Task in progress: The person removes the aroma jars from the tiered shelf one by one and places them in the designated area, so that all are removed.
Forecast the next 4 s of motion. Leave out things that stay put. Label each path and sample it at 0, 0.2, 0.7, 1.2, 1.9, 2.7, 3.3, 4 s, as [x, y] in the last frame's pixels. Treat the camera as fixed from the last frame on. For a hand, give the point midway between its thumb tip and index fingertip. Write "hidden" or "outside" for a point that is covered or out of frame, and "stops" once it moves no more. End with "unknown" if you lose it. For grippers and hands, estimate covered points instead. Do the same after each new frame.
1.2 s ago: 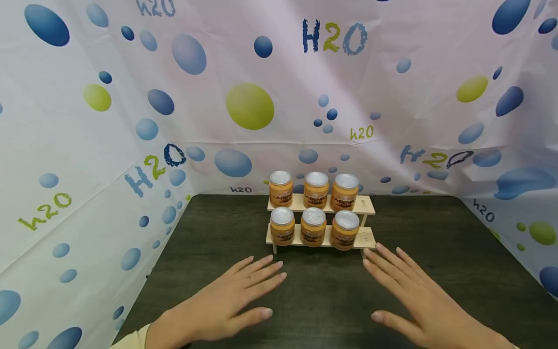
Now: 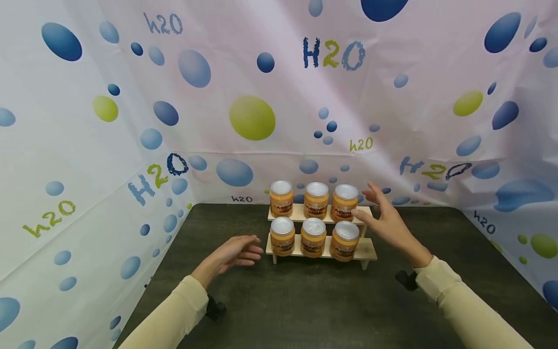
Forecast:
left hand: [256, 240] [260, 241] [267, 248] stops
right hand: [362, 196] [358, 193] [350, 195] [344, 196] stops

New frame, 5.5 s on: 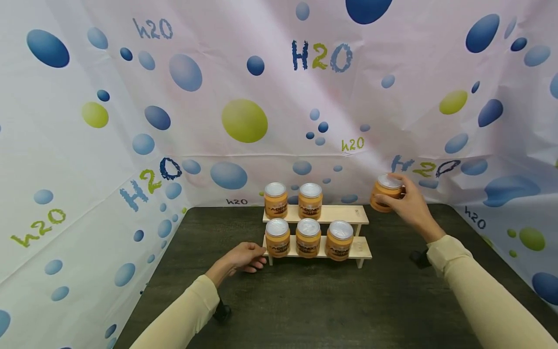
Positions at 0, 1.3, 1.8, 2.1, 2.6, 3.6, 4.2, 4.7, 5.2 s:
orange aroma jar with silver lid: [386, 193] [395, 213] [390, 221] [386, 221] [379, 221] stops
right hand: [383, 184] [393, 207] [387, 214] [383, 215] [378, 216] [376, 220] [377, 222] [375, 218] [376, 188]

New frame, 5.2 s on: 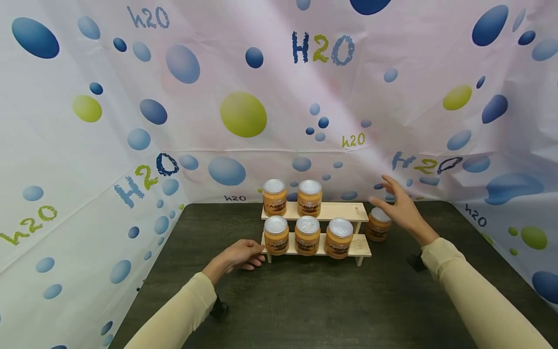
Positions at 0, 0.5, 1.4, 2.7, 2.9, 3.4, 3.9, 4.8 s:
orange aroma jar with silver lid: [309, 198] [309, 198] [309, 198] [309, 198] [309, 198] [312, 197] [315, 195] [325, 188]
right hand: [377, 186] [349, 177] [311, 186] [305, 190] [304, 190] [306, 190] [312, 186] [321, 179]

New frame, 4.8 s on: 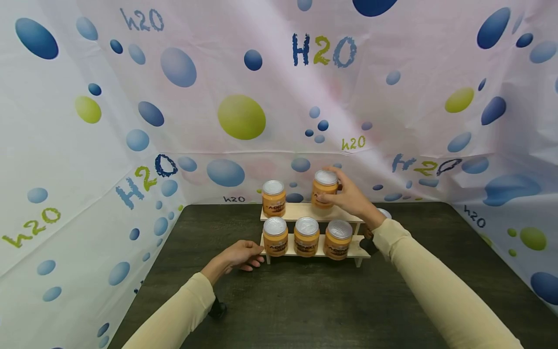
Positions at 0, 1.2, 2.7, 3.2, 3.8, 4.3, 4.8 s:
orange aroma jar with silver lid: [324, 190] [346, 185] [381, 189] [396, 190] [407, 194] [414, 202] [415, 211]
right hand: [321, 182] [343, 175] [378, 179] [393, 178] [405, 184] [412, 193] [414, 201]

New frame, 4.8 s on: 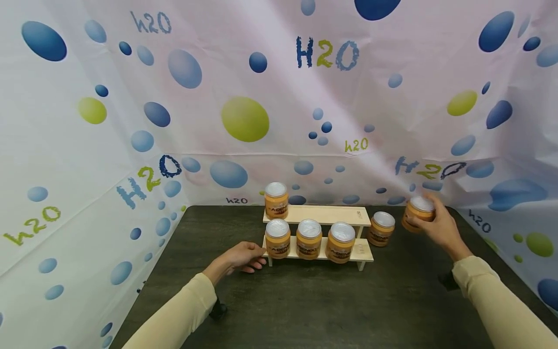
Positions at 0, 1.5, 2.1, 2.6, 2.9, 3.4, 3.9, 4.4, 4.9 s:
orange aroma jar with silver lid: [418, 214] [409, 227] [408, 229] stops
right hand: [417, 204] [409, 218] [408, 220] [406, 222] [407, 223] [407, 224] [419, 215] [420, 181] [351, 167]

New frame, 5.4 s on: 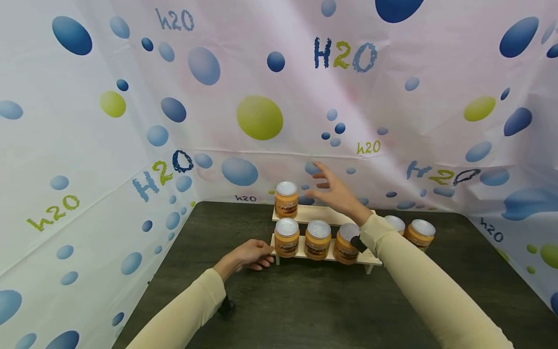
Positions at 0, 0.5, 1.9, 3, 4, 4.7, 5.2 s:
orange aroma jar with silver lid: [286, 200] [286, 200] [286, 199] [296, 192] [336, 181] [364, 187] [380, 193]
right hand: [309, 176] [294, 186] [282, 193] [292, 184] [333, 174] [361, 179] [377, 183]

